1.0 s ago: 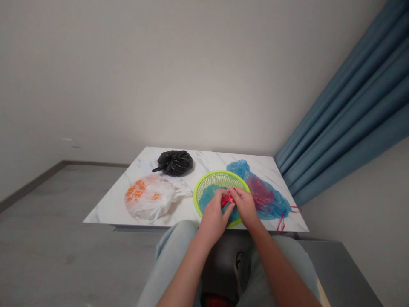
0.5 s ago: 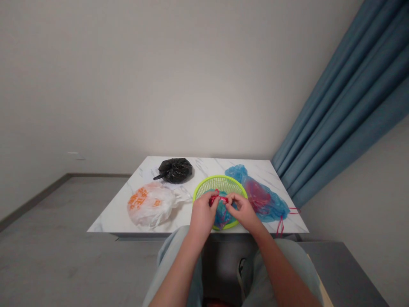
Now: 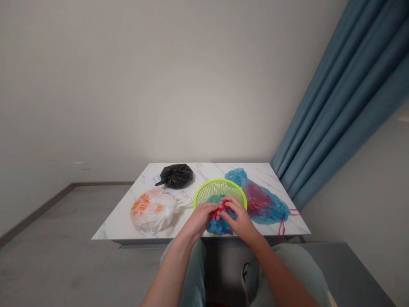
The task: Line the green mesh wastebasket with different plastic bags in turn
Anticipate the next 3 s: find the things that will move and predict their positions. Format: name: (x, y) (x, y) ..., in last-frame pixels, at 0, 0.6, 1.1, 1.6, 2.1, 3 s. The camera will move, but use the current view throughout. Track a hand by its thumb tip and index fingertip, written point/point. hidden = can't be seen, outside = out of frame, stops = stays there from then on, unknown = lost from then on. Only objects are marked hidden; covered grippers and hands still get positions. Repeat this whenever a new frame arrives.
blue plastic bag with red drawstring: (219, 217) (220, 209) (223, 212) (223, 215) (217, 194) (221, 155)
left hand: (222, 206)/(221, 215) (190, 193)/(189, 190) (213, 195)/(216, 207) (236, 200)/(238, 192) (219, 143)/(222, 138) (265, 91)/(271, 82)
right hand: (224, 212)/(221, 210) (254, 198)/(253, 206) (249, 197)/(245, 192) (233, 206)/(235, 194) (260, 193)/(260, 194) (270, 183)/(272, 175)

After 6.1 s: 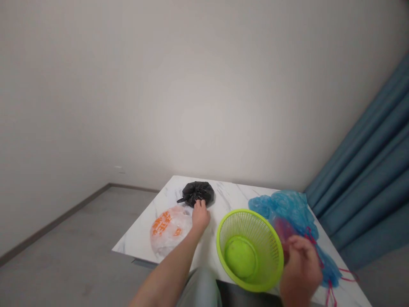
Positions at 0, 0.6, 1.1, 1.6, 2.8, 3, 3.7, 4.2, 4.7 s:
green mesh wastebasket: (249, 250) (249, 248) (248, 247) (263, 260) (264, 274) (268, 280) (251, 267) (244, 272) (247, 285)
black plastic bag: (198, 193) (201, 192) (207, 188) (252, 228) hidden hidden (244, 273) (239, 296) (256, 287)
left hand: (204, 211)/(205, 203) (200, 203)/(201, 188) (200, 189)/(202, 187) (244, 246)/(248, 234) (237, 276)/(234, 246) (242, 289)/(239, 253) (223, 280)/(223, 246) (221, 278)/(226, 244) (225, 279)/(233, 246)

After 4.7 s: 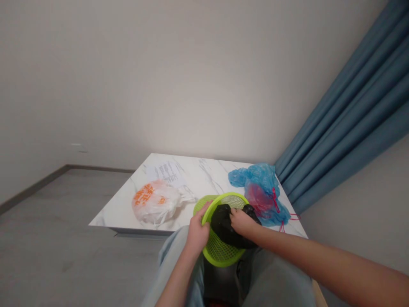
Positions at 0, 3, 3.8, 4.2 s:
green mesh wastebasket: (224, 228) (233, 228) (224, 206) (230, 204)
black plastic bag: (230, 226) hidden hidden (219, 189)
left hand: (206, 226)/(213, 203) (210, 227)/(212, 204) (213, 197)/(207, 187) (216, 195)/(214, 188)

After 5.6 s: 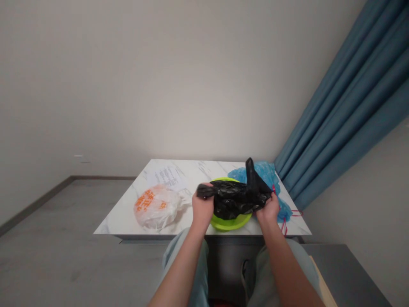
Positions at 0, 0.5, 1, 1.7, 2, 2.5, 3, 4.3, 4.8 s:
black plastic bag: (236, 197) (224, 207) (223, 204) (231, 207) (231, 205) (230, 202) stops
left hand: (211, 192)/(214, 188) (215, 210)/(207, 193) (188, 211)/(177, 206) (201, 199)/(203, 195) (210, 197)/(206, 199) (207, 187)/(204, 189) (212, 177)/(210, 179) (213, 190)/(211, 194) (206, 196)/(207, 189)
right hand: (270, 190)/(263, 187) (244, 196)/(249, 183) (247, 192)/(247, 190) (267, 197)/(266, 192) (256, 202)/(254, 198) (259, 196)/(258, 188) (239, 182)/(240, 179) unknown

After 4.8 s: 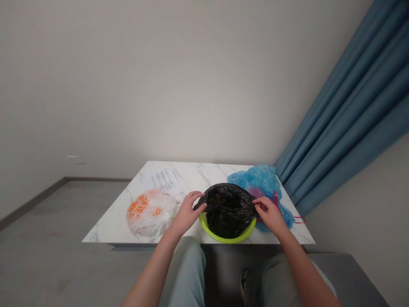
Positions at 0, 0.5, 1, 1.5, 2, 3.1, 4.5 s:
black plastic bag: (228, 209) (228, 210) (228, 210) (229, 212) (227, 212) (227, 210) (220, 211)
left hand: (204, 204)/(205, 196) (203, 222)/(204, 216) (205, 234)/(206, 234) (203, 230)/(204, 232) (194, 229)/(195, 224) (208, 219)/(198, 207) (195, 199)/(189, 185)
right hand: (257, 206)/(252, 203) (256, 228)/(255, 228) (251, 243)/(249, 247) (254, 242)/(252, 243) (263, 245)/(258, 238) unknown

